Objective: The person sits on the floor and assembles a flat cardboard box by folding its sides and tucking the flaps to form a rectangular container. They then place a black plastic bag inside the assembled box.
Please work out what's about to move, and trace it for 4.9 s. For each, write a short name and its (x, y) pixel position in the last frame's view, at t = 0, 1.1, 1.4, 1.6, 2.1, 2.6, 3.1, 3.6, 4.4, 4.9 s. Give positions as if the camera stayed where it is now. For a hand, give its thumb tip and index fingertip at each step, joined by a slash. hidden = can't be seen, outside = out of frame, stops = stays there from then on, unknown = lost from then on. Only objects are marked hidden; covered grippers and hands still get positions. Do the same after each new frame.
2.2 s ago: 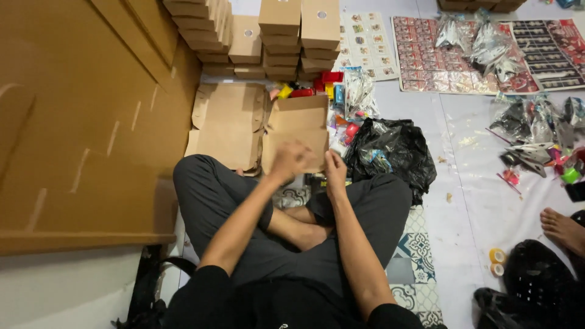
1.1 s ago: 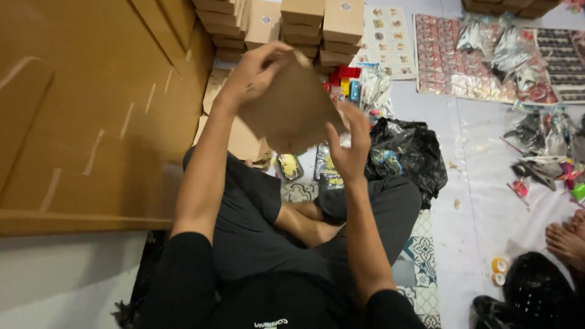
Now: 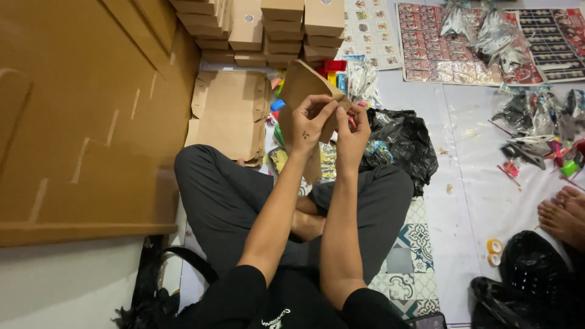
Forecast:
brown cardboard clamshell box: (307, 111) (303, 118) (303, 122) (306, 118) (315, 116) (308, 117) (297, 116) (300, 117) (320, 116) (314, 134)
left hand: (338, 104)/(333, 99) (331, 123)/(330, 117) (329, 124)/(330, 119) (330, 124)/(331, 120) (328, 127)/(330, 123) (321, 128)/(326, 126) (321, 123)/(324, 123) (340, 129)/(337, 132) (297, 125)/(298, 117) (273, 125)/(273, 115)
right hand: (341, 108)/(343, 105) (335, 119)/(341, 118) (336, 121)/(339, 120) (335, 123)/(338, 123) (335, 123)/(337, 126) (329, 128)/(333, 123) (332, 128)/(334, 122) (352, 129)/(344, 126) (369, 127)/(370, 119) (380, 137)/(366, 137)

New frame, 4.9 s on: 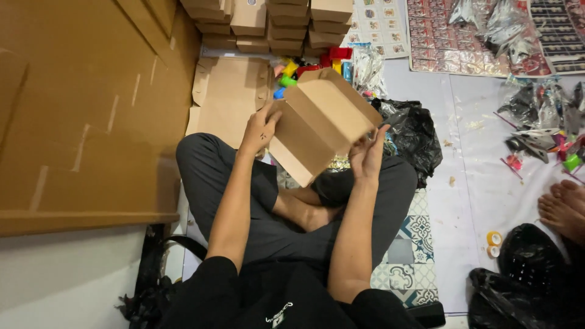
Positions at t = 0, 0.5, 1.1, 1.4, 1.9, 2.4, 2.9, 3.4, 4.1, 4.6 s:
brown cardboard clamshell box: (320, 124) (313, 122) (311, 137) (307, 119) (319, 116) (310, 131) (310, 134) (315, 134) (300, 130) (298, 132)
left hand: (279, 114)/(278, 103) (284, 109)/(278, 102) (315, 127)/(312, 104) (312, 119)/(316, 110) (312, 124)/(319, 114) (277, 114)/(277, 121) (289, 127)/(280, 120) (294, 127)/(299, 115) (326, 143)/(321, 140) (330, 135)/(320, 137)
right hand: (387, 129)/(372, 128) (344, 128)/(356, 115) (336, 134)/(340, 120) (350, 126)/(343, 123) (353, 122)/(358, 119) (346, 123)/(353, 120) (337, 126)/(340, 125) (339, 129)/(343, 128) (329, 139)/(332, 142) (326, 141)/(331, 138)

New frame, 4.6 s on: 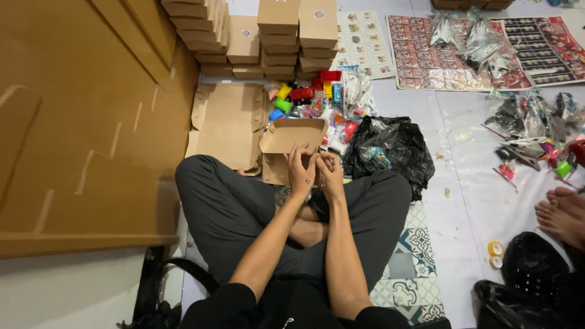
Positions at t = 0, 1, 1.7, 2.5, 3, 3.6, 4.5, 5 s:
brown cardboard clamshell box: (290, 152) (281, 143) (293, 124) (295, 127) (282, 133) (282, 130) (297, 128) (310, 125)
left hand: (320, 153)/(311, 155) (319, 147)/(315, 150) (321, 142)/(319, 141) (317, 144)/(317, 139) (313, 143)/(314, 141) (315, 146)/(314, 141) (321, 152)/(317, 152) (320, 164)/(322, 160)
right hand: (318, 158)/(322, 155) (327, 146)/(328, 145) (327, 143)/(327, 141) (320, 146)/(324, 143) (316, 147)/(319, 142) (319, 147)/(319, 144) (325, 145)/(327, 137) (323, 148)/(329, 143)

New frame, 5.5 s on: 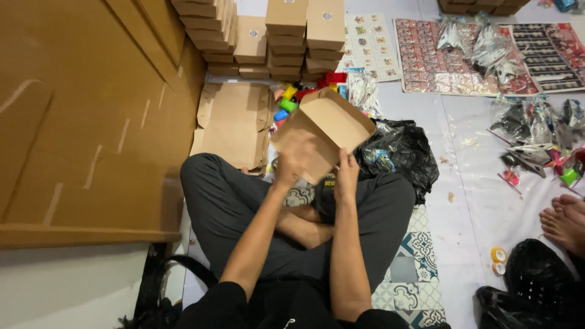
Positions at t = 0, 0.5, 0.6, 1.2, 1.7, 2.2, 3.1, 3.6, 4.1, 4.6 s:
brown cardboard clamshell box: (321, 133) (315, 156) (312, 143) (316, 136) (317, 142) (324, 145) (317, 143) (317, 143) (309, 134) (313, 136)
left hand: (313, 150)/(315, 138) (285, 139)/(281, 138) (278, 137)/(274, 136) (295, 149)/(293, 137) (298, 151)/(290, 142) (291, 145)/(292, 147) (291, 148)/(288, 147) (288, 143)/(288, 135) (285, 141)/(288, 139) (287, 142)/(289, 143)
right hand: (344, 149)/(346, 146) (334, 157)/(350, 146) (337, 153)/(357, 139) (288, 142)/(300, 133) (301, 141)/(307, 132) (300, 144)/(309, 137) (298, 147)/(304, 138) (294, 148)/(302, 138) (293, 145)/(302, 139) (293, 146)/(293, 145)

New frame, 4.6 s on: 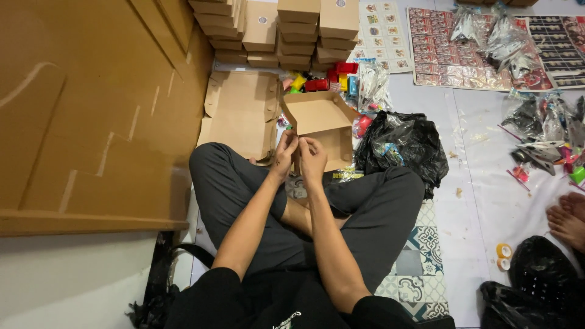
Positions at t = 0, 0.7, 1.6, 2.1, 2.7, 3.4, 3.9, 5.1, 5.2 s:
brown cardboard clamshell box: (321, 129) (312, 119) (295, 109) (309, 119) stops
small black plastic bag: hidden hidden hidden hidden hidden hidden (423, 127) (372, 118) (357, 117)
clear plastic bag of blue packets: (391, 146) (391, 146) (391, 146) (404, 142) (399, 135) (401, 131) (452, 143) (408, 144) (412, 141)
left hand: (296, 135)/(298, 136) (297, 136)/(294, 135) (285, 130)/(263, 133) (362, 153)/(367, 148) (391, 163)/(392, 158) (386, 159)/(393, 157) (415, 144)/(423, 140) (346, 105)/(339, 96) (329, 104)/(323, 96)
right hand: (302, 139)/(302, 139) (300, 141)/(296, 142) (369, 133)/(368, 135) (398, 156)/(409, 145) (395, 151)/(413, 146) (407, 145)/(414, 142) (448, 156)/(446, 150) (416, 148)/(433, 145) (419, 144)/(437, 136)

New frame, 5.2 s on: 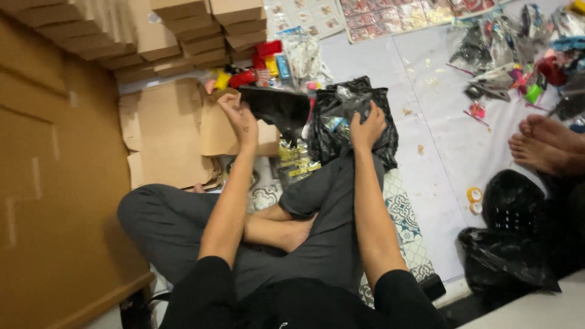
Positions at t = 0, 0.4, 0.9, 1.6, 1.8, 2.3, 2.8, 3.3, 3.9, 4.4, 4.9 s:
small black plastic bag: (279, 110) (255, 123) (264, 152) (262, 155) (255, 153) (258, 163) (270, 163) (228, 156) (256, 152) (252, 146) (196, 150)
clear plastic bag of blue packets: (347, 114) (332, 132) stops
left hand: (243, 103)/(233, 97) (227, 121)/(222, 109) (235, 149)/(232, 147) (255, 153)/(253, 147) (226, 146)/(223, 140) (245, 150)/(245, 143) (262, 170)/(259, 155) (207, 143)/(199, 128) (257, 165)/(237, 153) (227, 149)/(219, 139) (126, 159)/(150, 143)
right hand: (355, 116)/(371, 102) (268, 131)/(286, 112) (289, 129)/(298, 123) (260, 154)/(264, 148) (273, 147)/(276, 139) (277, 139)/(278, 135) (277, 144)/(278, 131) (260, 163)/(248, 163) (266, 160)/(273, 129) (295, 142)/(287, 142) (268, 144)/(268, 132)

